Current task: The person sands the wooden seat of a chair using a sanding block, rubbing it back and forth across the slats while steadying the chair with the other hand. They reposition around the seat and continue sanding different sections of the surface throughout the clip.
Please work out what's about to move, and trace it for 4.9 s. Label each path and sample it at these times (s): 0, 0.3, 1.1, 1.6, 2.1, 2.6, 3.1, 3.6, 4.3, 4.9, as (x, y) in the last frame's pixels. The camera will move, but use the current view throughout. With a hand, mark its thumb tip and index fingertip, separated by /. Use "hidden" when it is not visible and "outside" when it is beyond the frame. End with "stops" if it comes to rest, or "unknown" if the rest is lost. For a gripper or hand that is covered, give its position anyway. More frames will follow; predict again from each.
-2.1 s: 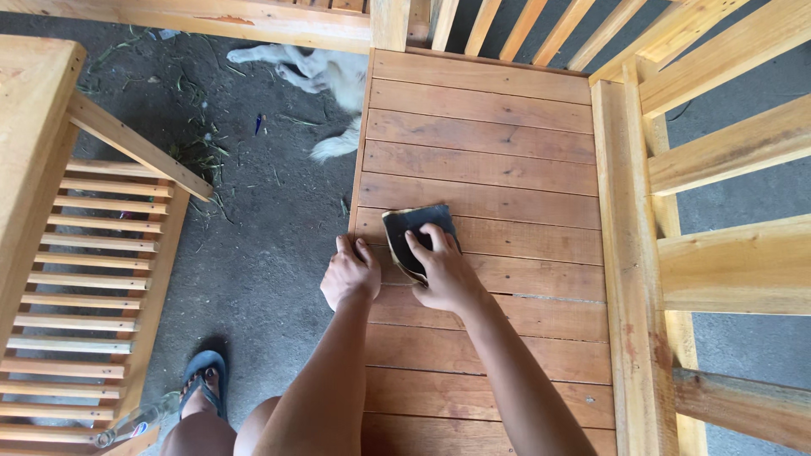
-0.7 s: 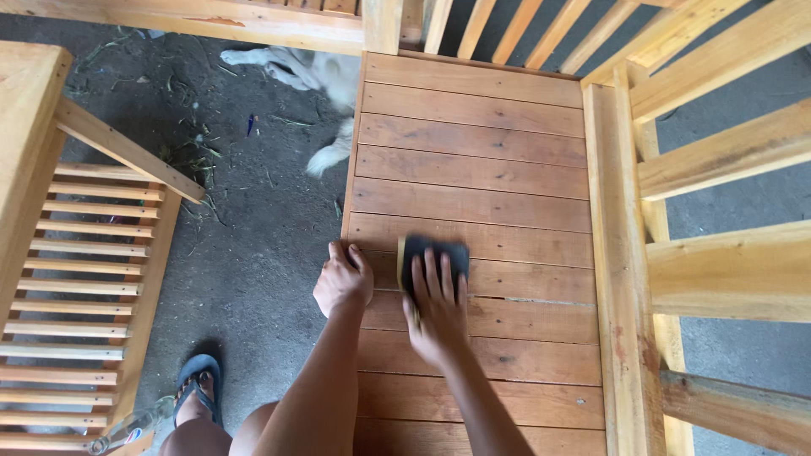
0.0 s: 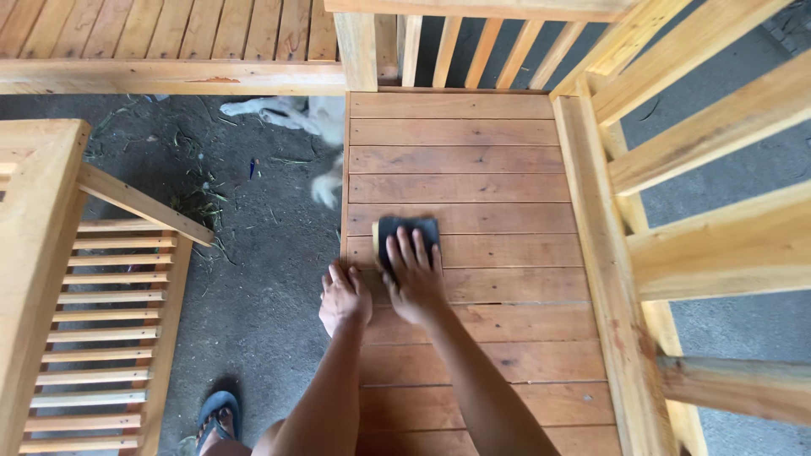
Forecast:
black sandpaper pad: (405, 244) (416, 323) (371, 299) (413, 228) (417, 272) (419, 228) (417, 232) (417, 244) (426, 282) (412, 233)
left hand: (353, 271)/(336, 262) (396, 341)/(395, 279) (390, 310)/(390, 275) (447, 239)/(433, 203) (451, 287)/(434, 249) (451, 239)/(437, 202) (450, 243)/(436, 207) (451, 258)/(444, 222) (463, 302)/(456, 264) (446, 246)/(439, 211)
right hand: (385, 274)/(392, 235) (400, 351)/(397, 314) (490, 273)/(509, 244) (486, 291)/(505, 261) (488, 285)/(506, 255) (490, 285)/(510, 254) (493, 281)/(513, 250) (490, 276)/(514, 247) (485, 285)/(511, 253) (486, 284)/(509, 254)

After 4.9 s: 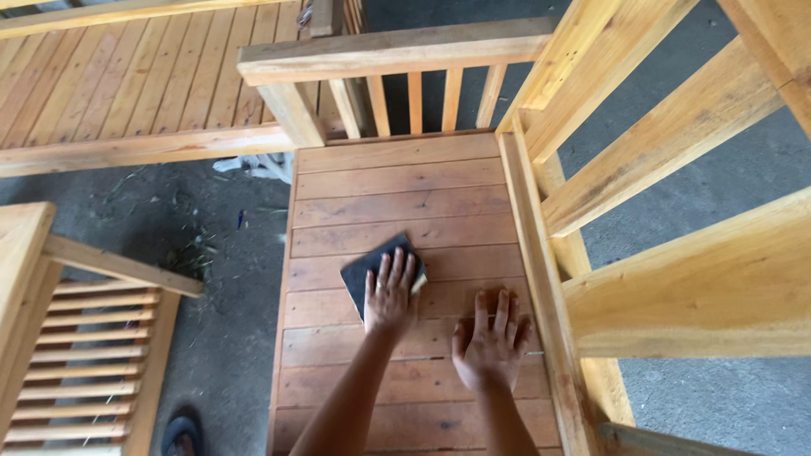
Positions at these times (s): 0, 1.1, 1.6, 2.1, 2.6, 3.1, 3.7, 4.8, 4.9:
black sandpaper pad: (383, 275) (364, 356) (370, 317) (378, 247) (321, 313) (367, 401) (366, 321) (365, 303) (360, 254)
left hand: (419, 287)/(410, 251) (404, 374)/(398, 332) (415, 333)/(402, 292) (416, 254)/(412, 225) (358, 323)/(353, 289) (405, 414)/(396, 369) (405, 338)/(399, 300) (403, 316)/(400, 282) (398, 264)/(394, 234)

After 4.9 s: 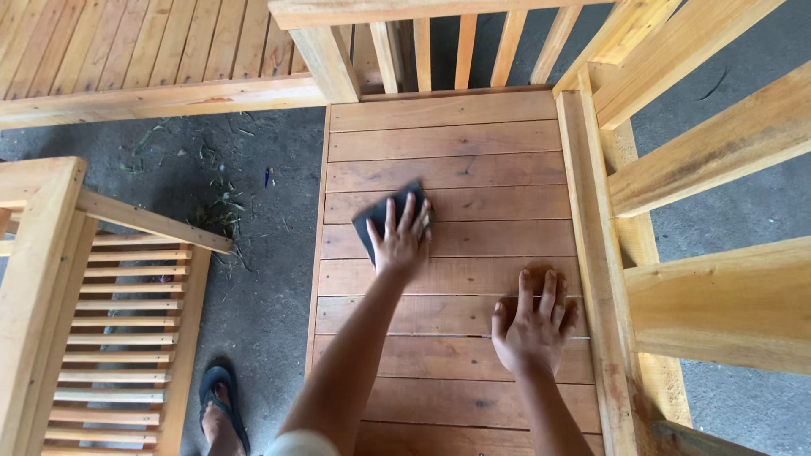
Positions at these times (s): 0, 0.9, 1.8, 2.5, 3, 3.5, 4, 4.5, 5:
black sandpaper pad: (392, 219) (441, 203) (450, 269) (443, 205) (446, 326) (431, 330) (420, 205) (416, 348) (414, 277)
left hand: (430, 231)/(427, 199) (483, 215)/(481, 183) (491, 291)/(491, 255) (486, 214)/(481, 179) (485, 345)/(487, 306) (469, 361)/(464, 313) (466, 211)/(454, 175) (456, 375)/(453, 331) (456, 298)/(448, 258)
right hand: (500, 306)/(526, 272) (511, 303)/(524, 273) (511, 298)/(523, 268) (515, 320)/(524, 284) stops

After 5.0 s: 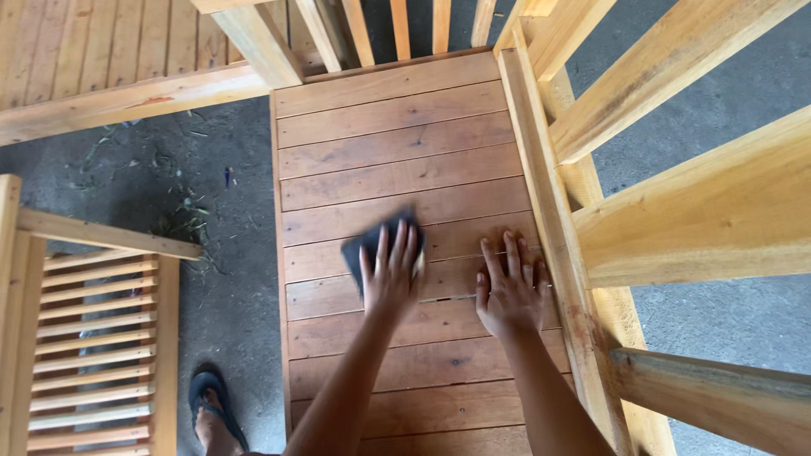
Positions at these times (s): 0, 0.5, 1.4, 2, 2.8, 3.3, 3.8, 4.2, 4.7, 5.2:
black sandpaper pad: (383, 251) (337, 205) (291, 210) (313, 200) (432, 352) (482, 296) (470, 324) (484, 275) (485, 209) (494, 291)
left hand: (426, 266)/(413, 228) (379, 209)/(366, 176) (329, 207)/(317, 176) (352, 206)/(343, 170) (465, 381)/(471, 345) (490, 306)/(489, 286) (459, 294)/(480, 294) (450, 252)/(463, 255) (410, 273)/(381, 235) (408, 279)/(379, 240)
right hand: (481, 275)/(486, 238) (486, 282)/(490, 244) (487, 277)/(491, 239) (484, 283)/(489, 245) (488, 245)/(502, 206) (470, 408)/(504, 296) (476, 450)/(472, 319) (479, 311)/(483, 260) (452, 234)/(454, 198) (460, 317)/(461, 276)

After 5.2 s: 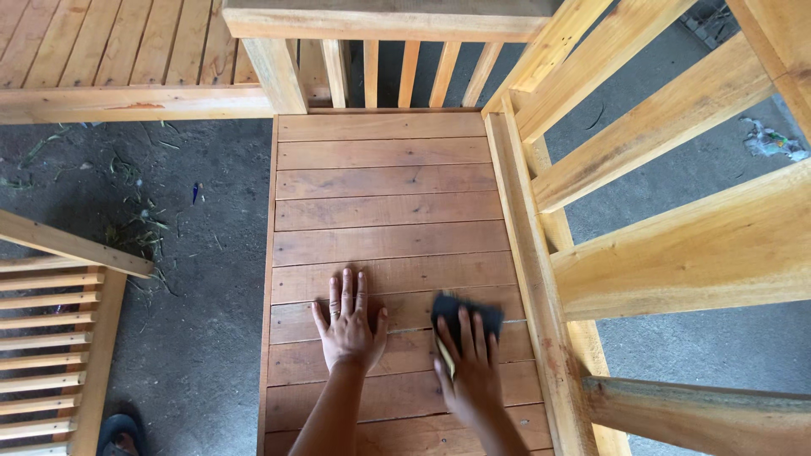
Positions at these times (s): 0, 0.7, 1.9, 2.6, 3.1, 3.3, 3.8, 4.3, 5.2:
black sandpaper pad: (465, 327) (466, 294) (474, 244) (467, 311) (491, 285) (511, 373) (488, 235) (494, 264) (489, 227)
right hand: (432, 351)/(436, 311) (434, 320)/(440, 284) (443, 263)/(448, 232) (436, 340)/(440, 301) (466, 308)/(467, 276) (485, 403)/(485, 362) (463, 257)/(469, 224) (466, 285)/(478, 251) (460, 248)/(474, 218)

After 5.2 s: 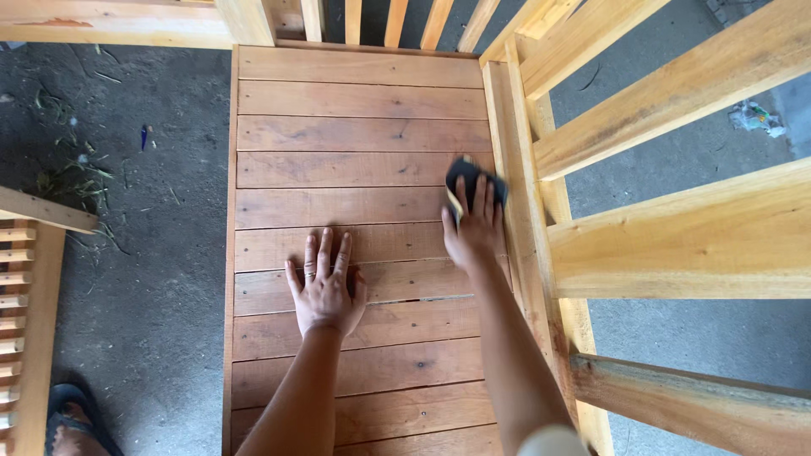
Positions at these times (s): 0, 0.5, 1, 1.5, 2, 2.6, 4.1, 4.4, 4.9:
black sandpaper pad: (475, 190) (466, 378) (452, 189) (453, 248) (464, 339) (485, 268) stops
left hand: (358, 273)/(345, 231) (361, 270)/(347, 229) (360, 273)/(347, 230) (365, 264)/(354, 223) (397, 328)/(375, 288) (403, 322)/(386, 281) (454, 307)/(446, 284) (449, 302)/(433, 275) (444, 296)/(439, 290)
right hand: (444, 212)/(460, 180) (433, 406)/(446, 362) (417, 213)/(428, 177) (419, 273)/(433, 235) (440, 356)/(445, 321) (458, 298)/(469, 268) (469, 289)/(477, 262) stops

